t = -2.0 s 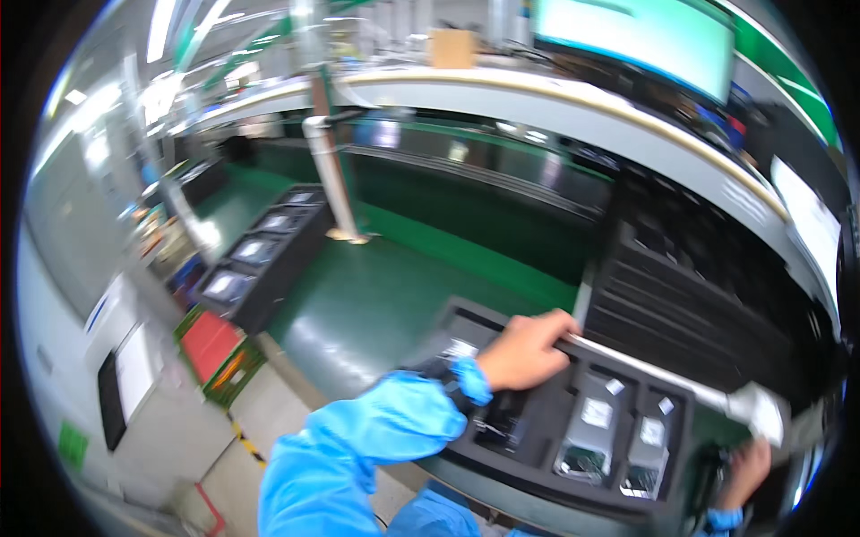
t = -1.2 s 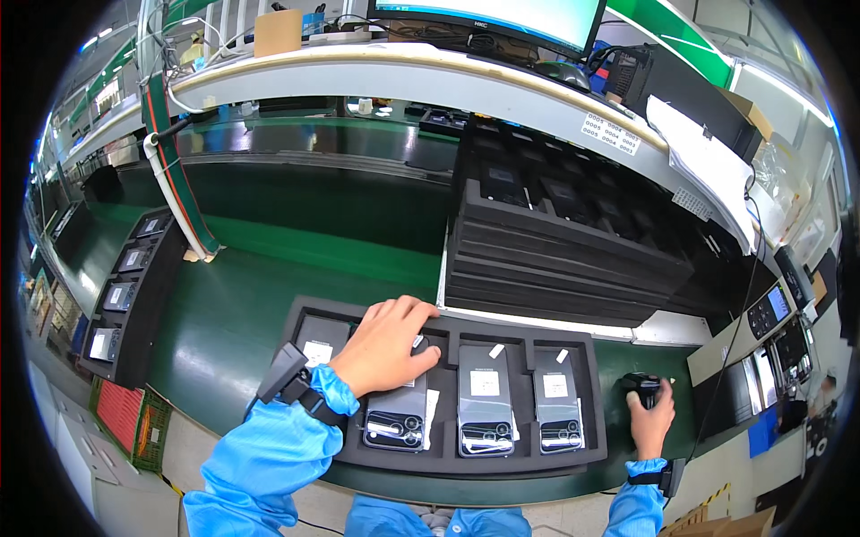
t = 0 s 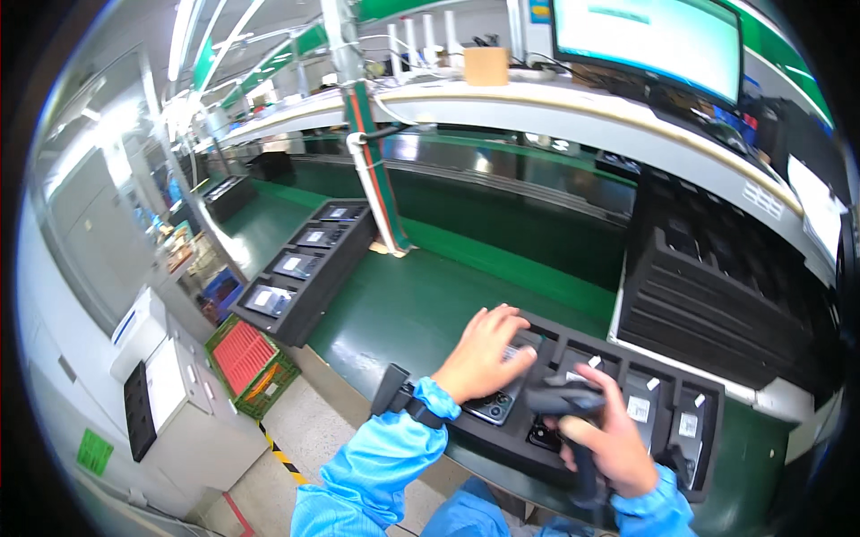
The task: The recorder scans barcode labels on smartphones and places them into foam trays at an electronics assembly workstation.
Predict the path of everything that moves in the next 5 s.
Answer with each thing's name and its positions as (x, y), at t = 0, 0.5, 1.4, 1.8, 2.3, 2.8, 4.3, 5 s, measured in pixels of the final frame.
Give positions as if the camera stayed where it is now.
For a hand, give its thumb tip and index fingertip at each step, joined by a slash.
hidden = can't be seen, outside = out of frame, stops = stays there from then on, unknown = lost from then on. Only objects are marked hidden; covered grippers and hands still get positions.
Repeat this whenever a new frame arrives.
black handheld barcode scanner: (572, 416) (761, 458) (742, 447) (745, 446) (744, 445) (746, 444) (745, 453) (745, 453)
gray smartphone with barcode sticker: (503, 383) (494, 394) (448, 364) (446, 365) (442, 366) (441, 364) (480, 361) (472, 366)
left hand: (528, 355)/(521, 326) (531, 376)/(540, 315) (493, 354)/(503, 312) (491, 352)/(506, 318) (489, 351)/(493, 342) (491, 351)/(508, 327) (504, 347)/(500, 291) (497, 348)/(501, 297)
right hand: (565, 426)/(580, 371) (757, 460)/(774, 446) (736, 462)/(758, 435) stops

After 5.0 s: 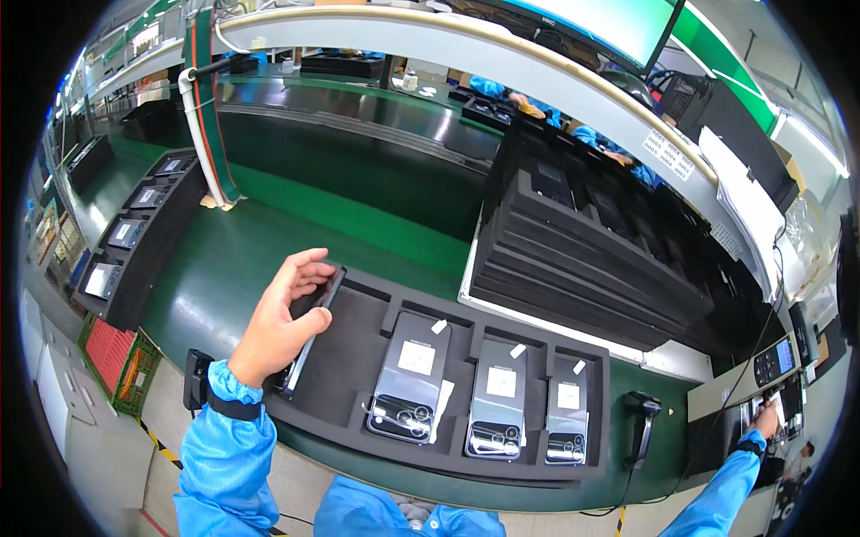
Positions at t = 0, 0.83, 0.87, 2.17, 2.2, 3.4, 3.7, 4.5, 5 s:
black handheld barcode scanner: (641, 422) (641, 422) (641, 422) (641, 422) (641, 422) (638, 411) (610, 437) (627, 403) (626, 402)
black foam tray of four phones: (458, 384) (458, 384) (458, 384) (563, 289) (572, 280) (583, 199) stops
gray smartphone with barcode sticker: (411, 377) (411, 377) (411, 377) (563, 278) (576, 270) hidden hidden hidden hidden
gray smartphone with barcode sticker: (312, 333) (321, 332) (320, 332) (552, 245) (565, 236) hidden hidden hidden hidden
blue-gray smartphone with barcode sticker: hidden hidden hidden (621, 432) (621, 432) (545, 419) (545, 422) (560, 422) (560, 422)
white printed label: (442, 409) hidden hidden (598, 327) (608, 312) hidden hidden hidden hidden
white printed label: hidden (343, 361) (337, 365) (549, 304) (562, 287) hidden hidden hidden hidden
left hand: (320, 318)/(323, 253) (334, 318)/(331, 256) (337, 319)/(332, 257) (314, 335)/(297, 213) (347, 310)/(332, 201) (571, 380)/(571, 372) (574, 381)/(570, 376) (587, 386)/(585, 362) (583, 376)/(590, 349)
right hand: (773, 401)/(764, 405) (348, 388)/(367, 405) (342, 389)/(362, 407) (714, 390)/(701, 373) (720, 375)/(707, 360) (625, 412)/(640, 399) (592, 450)/(615, 411) (620, 411)/(635, 393) (620, 406)/(638, 392)

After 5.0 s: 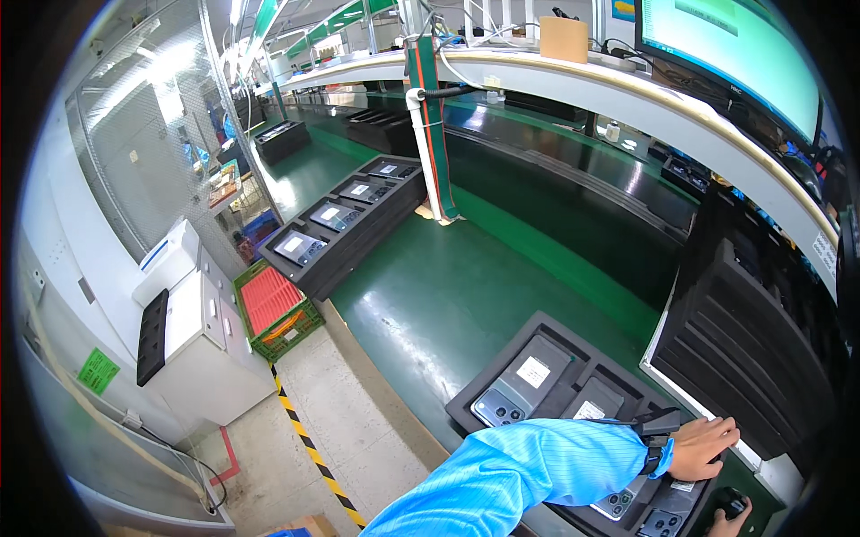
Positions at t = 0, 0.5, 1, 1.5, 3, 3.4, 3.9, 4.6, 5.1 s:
black handheld barcode scanner: (728, 505) (730, 506) (730, 506) (731, 506) (713, 517) (713, 517) (713, 517) (713, 517) (727, 520)
blue-gray smartphone with barcode sticker: (671, 505) (671, 505) (671, 505) (671, 505) (658, 491) (660, 493) (663, 494) (666, 497) (676, 491)
left hand: (710, 467)/(726, 441) (711, 463)/(740, 425) (710, 467)/(733, 438) (710, 469)/(731, 440) (699, 456)/(717, 438) (700, 456)/(717, 438) (699, 457)/(711, 443) (700, 466)/(699, 453) (687, 459)/(690, 442)

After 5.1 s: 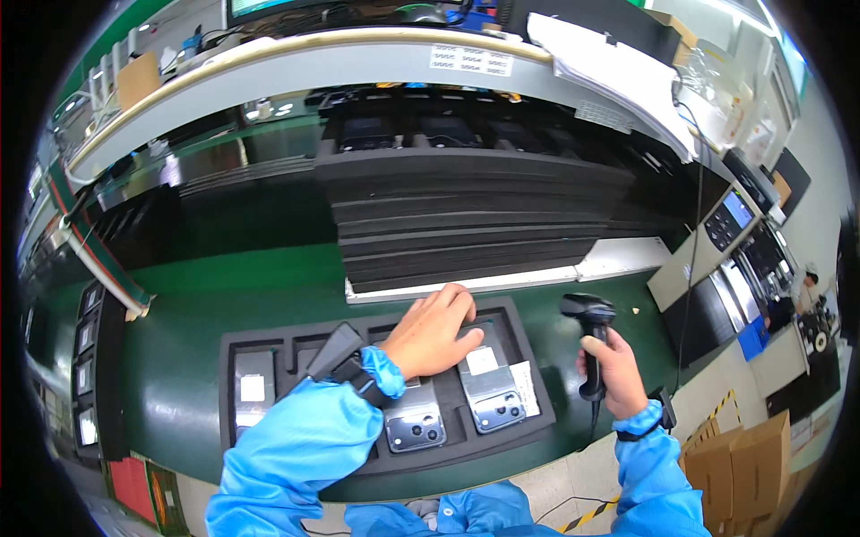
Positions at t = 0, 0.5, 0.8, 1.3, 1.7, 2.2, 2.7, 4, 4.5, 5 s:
black handheld barcode scanner: (591, 336) (466, 396) (502, 398) (552, 345) (609, 340) (603, 352) stops
blue-gray smartphone with barcode sticker: (413, 407) (408, 398) (422, 398) (420, 393) (408, 397) (399, 396) (402, 397) (388, 395) (413, 389) (419, 390)
left hand: (474, 335)/(465, 320) (420, 342)/(425, 324) (445, 339)/(442, 333) (443, 334)/(434, 327) (426, 330)/(414, 324) (411, 333)/(401, 326) (414, 331)/(404, 324) (403, 332)/(394, 325) (426, 329)/(413, 323) (423, 327)/(413, 322)
right hand: (586, 340)/(581, 331) (459, 405)/(446, 407) (496, 407)/(479, 408) (551, 365)/(546, 367) (604, 351)/(615, 339) (520, 371)/(520, 354) (518, 362)/(517, 363) (734, 277)/(730, 275) (739, 268)/(730, 264) (724, 285)/(720, 293)

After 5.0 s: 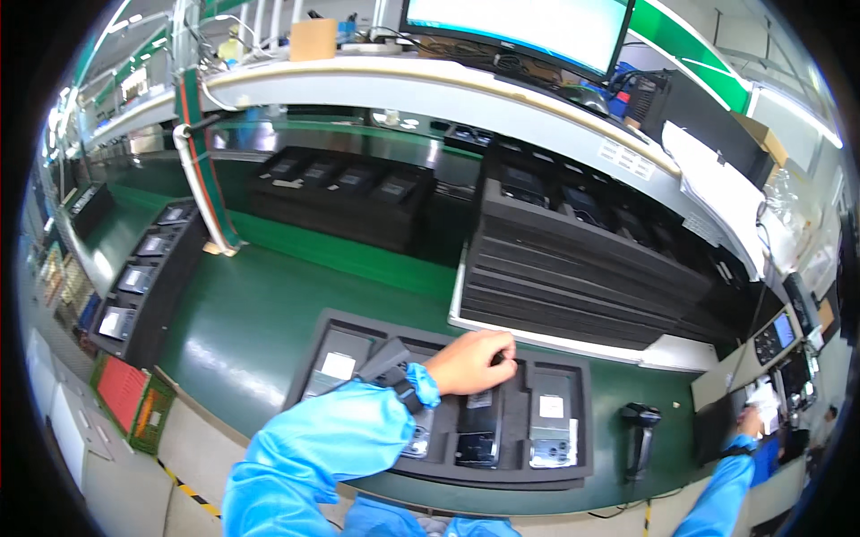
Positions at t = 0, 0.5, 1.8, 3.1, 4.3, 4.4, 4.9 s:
black handheld barcode scanner: (638, 434) (638, 434) (639, 425) (640, 423) (633, 422) (580, 434) (454, 427)
stack of black foam trays: (344, 196) (344, 196) (372, 203) (362, 201) (265, 248) (258, 258) (223, 298)
white printed label: (763, 403) (508, 433) (510, 425) stops
left hand: (509, 365)/(500, 358) (511, 370)/(502, 358) (433, 210)/(424, 247) (387, 200)/(406, 223) (189, 272)/(209, 277) (175, 287)/(196, 291) (127, 379)/(142, 374)
right hand: (755, 399)/(750, 406) (513, 451)/(518, 458) (631, 439)/(638, 438) (630, 433)/(646, 431) (632, 418)/(612, 410) (585, 427)/(555, 418) (439, 434)/(433, 429)

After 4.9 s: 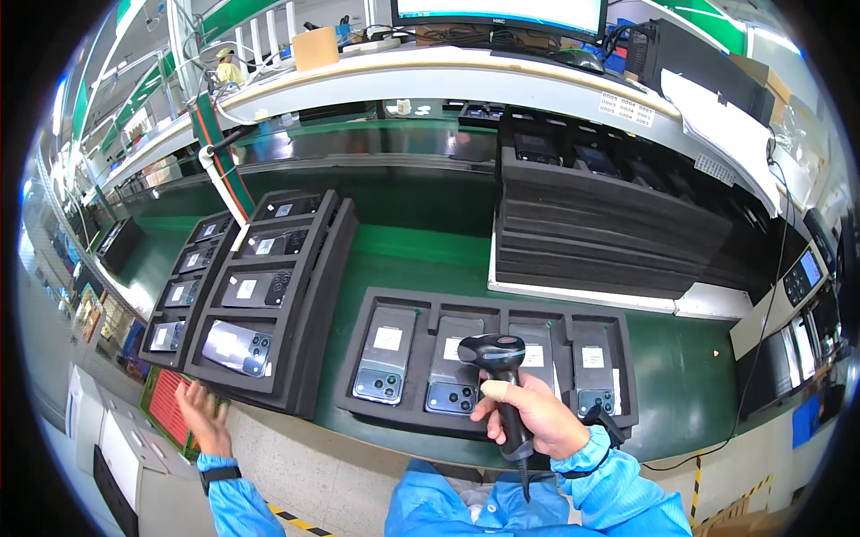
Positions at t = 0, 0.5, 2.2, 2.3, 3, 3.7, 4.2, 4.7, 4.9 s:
black handheld barcode scanner: (503, 381) (675, 369) (691, 364) (691, 363) (693, 364) (702, 368) (694, 370) stops
blue-gray smartphone with barcode sticker: (454, 367) (454, 367) (454, 367) (454, 367) (454, 367) (454, 367) (472, 346) (460, 347) (481, 342)
stack of black foam trays: (269, 298) (294, 277) stops
white printed label: hidden hidden hidden hidden hidden (814, 340) (806, 336) (754, 351) (664, 320)
left hand: (181, 383)/(195, 378) (393, 441)/(395, 385) (547, 416)/(555, 396) (547, 417)/(554, 399) (552, 419)/(559, 401) (536, 320)/(536, 289) (503, 310)/(500, 280) (482, 295)/(491, 290) (507, 284)/(508, 288)
right hand: (488, 388)/(483, 388) (667, 376)/(669, 365) (683, 378)/(691, 377) (682, 377)/(692, 377) (684, 378)/(692, 378) (693, 379)/(714, 367) (795, 331)/(789, 330) (735, 359)/(728, 361) (652, 355)/(644, 363)

